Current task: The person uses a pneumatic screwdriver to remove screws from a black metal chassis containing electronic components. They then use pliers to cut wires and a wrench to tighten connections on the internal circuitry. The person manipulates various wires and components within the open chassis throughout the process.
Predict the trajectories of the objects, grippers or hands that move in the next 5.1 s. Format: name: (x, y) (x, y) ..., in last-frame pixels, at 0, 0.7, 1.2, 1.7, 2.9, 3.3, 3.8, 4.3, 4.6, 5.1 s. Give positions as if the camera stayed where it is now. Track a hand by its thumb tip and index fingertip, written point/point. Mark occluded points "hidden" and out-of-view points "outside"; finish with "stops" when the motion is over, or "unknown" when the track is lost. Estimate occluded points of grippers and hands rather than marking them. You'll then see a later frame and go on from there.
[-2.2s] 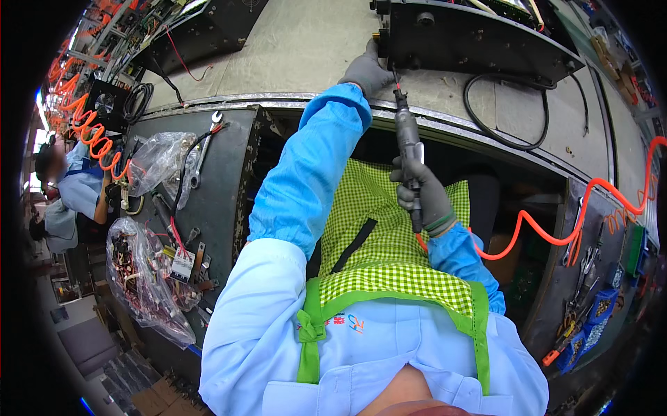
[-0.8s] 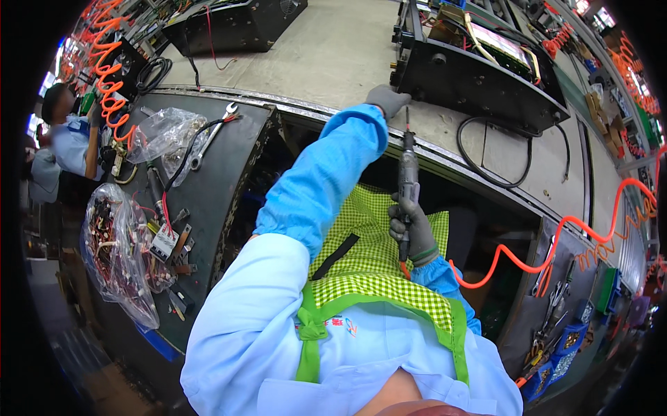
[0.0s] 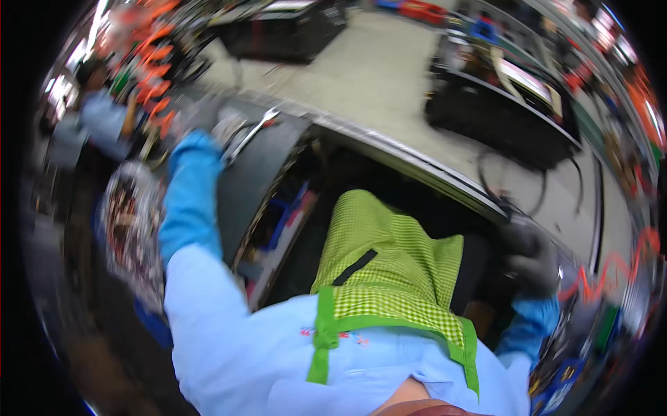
pneumatic screwdriver with red-orange hose: (518, 237) (544, 279) (552, 334) stops
open black metal chassis with electronics: (502, 102) (502, 102) (502, 102) (498, 102) (508, 113) (508, 116) (508, 117) (506, 113) (498, 116) (500, 110)
black end panel with coils and breaker: (436, 78) (436, 78) (436, 78) (433, 58) (432, 95) (432, 99) (432, 103) (411, 91) (416, 93) (412, 83)
left hand: (221, 107)/(221, 99) (193, 114)/(191, 116) (348, 21)/(336, 17) (442, 55)/(427, 43) (429, 89)/(421, 86) (431, 87)/(423, 85) (431, 93)/(424, 93) (403, 82)/(410, 83) (413, 80)/(410, 85) (403, 71)/(402, 78)
right hand: (511, 265)/(511, 239) (545, 282)/(543, 263) (549, 338)/(549, 330) (524, 148)/(534, 121) (504, 137)/(516, 128) (503, 140)/(518, 131) (505, 145)/(521, 135) (500, 164)/(522, 137) (530, 305)/(545, 304) (544, 347)/(548, 353)

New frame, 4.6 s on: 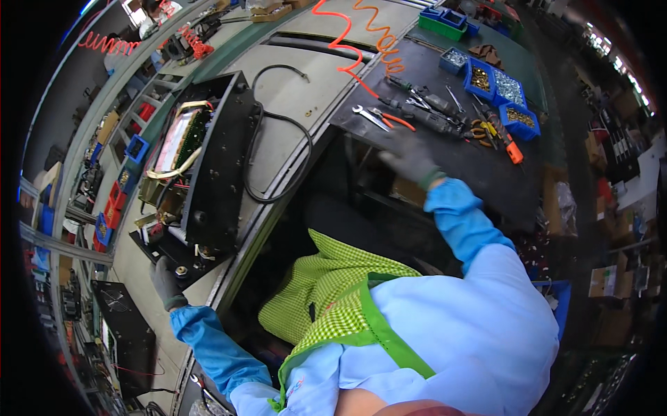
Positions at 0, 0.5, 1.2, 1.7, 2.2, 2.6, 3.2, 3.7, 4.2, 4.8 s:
open black metal chassis with electronics: (200, 166) (198, 161) (203, 176) (192, 175) (191, 174) (187, 176) (187, 177) (185, 175) (192, 166) (195, 166)
yellow and black handled pliers: (488, 130) (484, 128) (477, 124) (258, 264) (236, 266) (225, 278) (224, 278) (199, 286) (285, 225) (262, 136)
left hand: (162, 259)/(167, 259) (154, 265)/(160, 266) (165, 259)/(167, 256) (168, 253)/(166, 254) (166, 251)/(167, 252) (164, 252)/(164, 253) (164, 252)/(164, 254) (164, 253)/(164, 254) (205, 242)/(202, 242) (215, 235)/(207, 232)
right hand: (385, 156)/(389, 136) (444, 125)/(453, 117) (463, 136)/(458, 121) (287, 278)/(270, 270) (260, 280)/(251, 270) (249, 300)/(244, 282) (249, 299)/(241, 281) (217, 286)/(223, 285) (305, 250)/(295, 235) (259, 154)/(268, 142)

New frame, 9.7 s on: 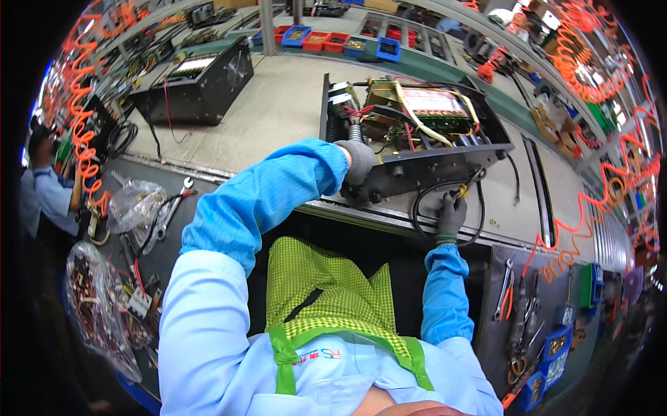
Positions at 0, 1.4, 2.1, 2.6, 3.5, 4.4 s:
black end panel with coils and breaker: (331, 127) (334, 142) (337, 149) (335, 150) stops
yellow and black handled pliers: (463, 190) (518, 349) hidden hidden hidden hidden
left hand: (363, 182)/(366, 175) (335, 115)/(342, 101) (329, 122)/(341, 116) (326, 121)/(336, 115) (318, 113)/(314, 109) (314, 119)/(312, 114)
right hand: (449, 196)/(454, 196) (519, 351)/(524, 354) (369, 169)/(385, 164) (371, 169)/(387, 166) (371, 165)/(386, 166) (377, 164)/(389, 165)

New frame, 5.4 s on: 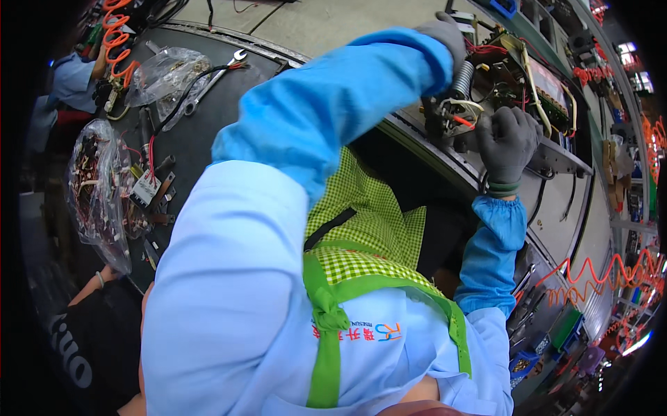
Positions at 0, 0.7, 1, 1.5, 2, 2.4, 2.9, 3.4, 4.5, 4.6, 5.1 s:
pneumatic screwdriver with red-orange hose: (524, 307) (524, 307) (524, 307) (524, 307) (524, 307) (524, 307) (509, 319) (552, 338) (558, 25) (556, 25) (543, 35)
open black metal chassis with electronics: (524, 99) (519, 98) (518, 100) (532, 107) (532, 115) (525, 112) stops
black end panel with coils and breaker: (443, 83) (421, 80) (427, 79) (429, 73) (411, 60) (412, 70) (407, 79) (416, 87) (423, 99) (424, 98) (418, 94)
left hand: (447, 47)/(433, 15) (417, 43)/(408, 35) (425, 43)/(418, 38) (414, 40)/(408, 36) (428, 27)/(427, 20) (412, 34)/(416, 29) (398, 48)/(397, 35) (461, 38)/(452, 9) (458, 64)/(466, 50) (459, 64)/(466, 50) (458, 63)/(458, 52)
right hand: (485, 117)/(495, 125) (488, 124)/(499, 131) (488, 126)/(501, 135) (491, 128)/(503, 133) (498, 147)/(506, 153) (485, 202)/(517, 186) (508, 315)/(519, 322) (550, 331)/(565, 329) (528, 23)/(535, 24) (527, 23)/(533, 25) (532, 34)/(535, 31)

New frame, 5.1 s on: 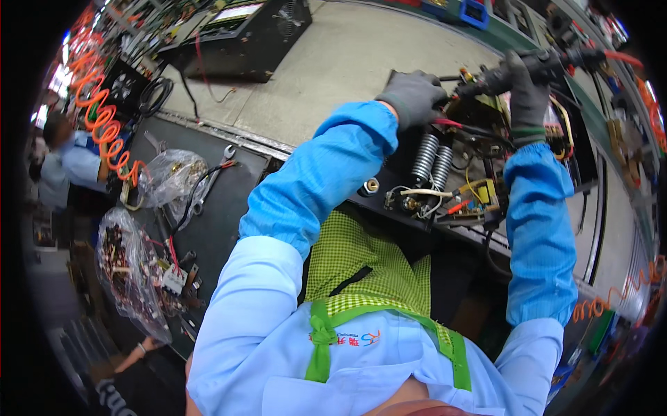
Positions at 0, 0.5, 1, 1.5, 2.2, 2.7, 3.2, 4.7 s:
pneumatic screwdriver with red-orange hose: (521, 73) (526, 85) (529, 82) (558, 93) (516, 28) (506, 34) (502, 35) (519, 48)
black end panel with coils and breaker: (409, 161) (428, 164) (425, 158) (433, 162) (406, 157) (409, 156) stops
left hand: (443, 118)/(441, 103) (447, 117)/(446, 106) (445, 114)/(445, 103) (451, 109)/(445, 105) (417, 102)/(415, 78) (418, 102)/(416, 81) (422, 99)/(417, 83) (152, 154)/(160, 146)
right hand: (512, 63)/(516, 57) (523, 67)/(522, 64) (521, 66)/(524, 63) (556, 69)/(558, 64) (464, 24)/(479, 17) (472, 23)/(477, 24) (474, 22)/(478, 26) (525, 24)/(520, 26)

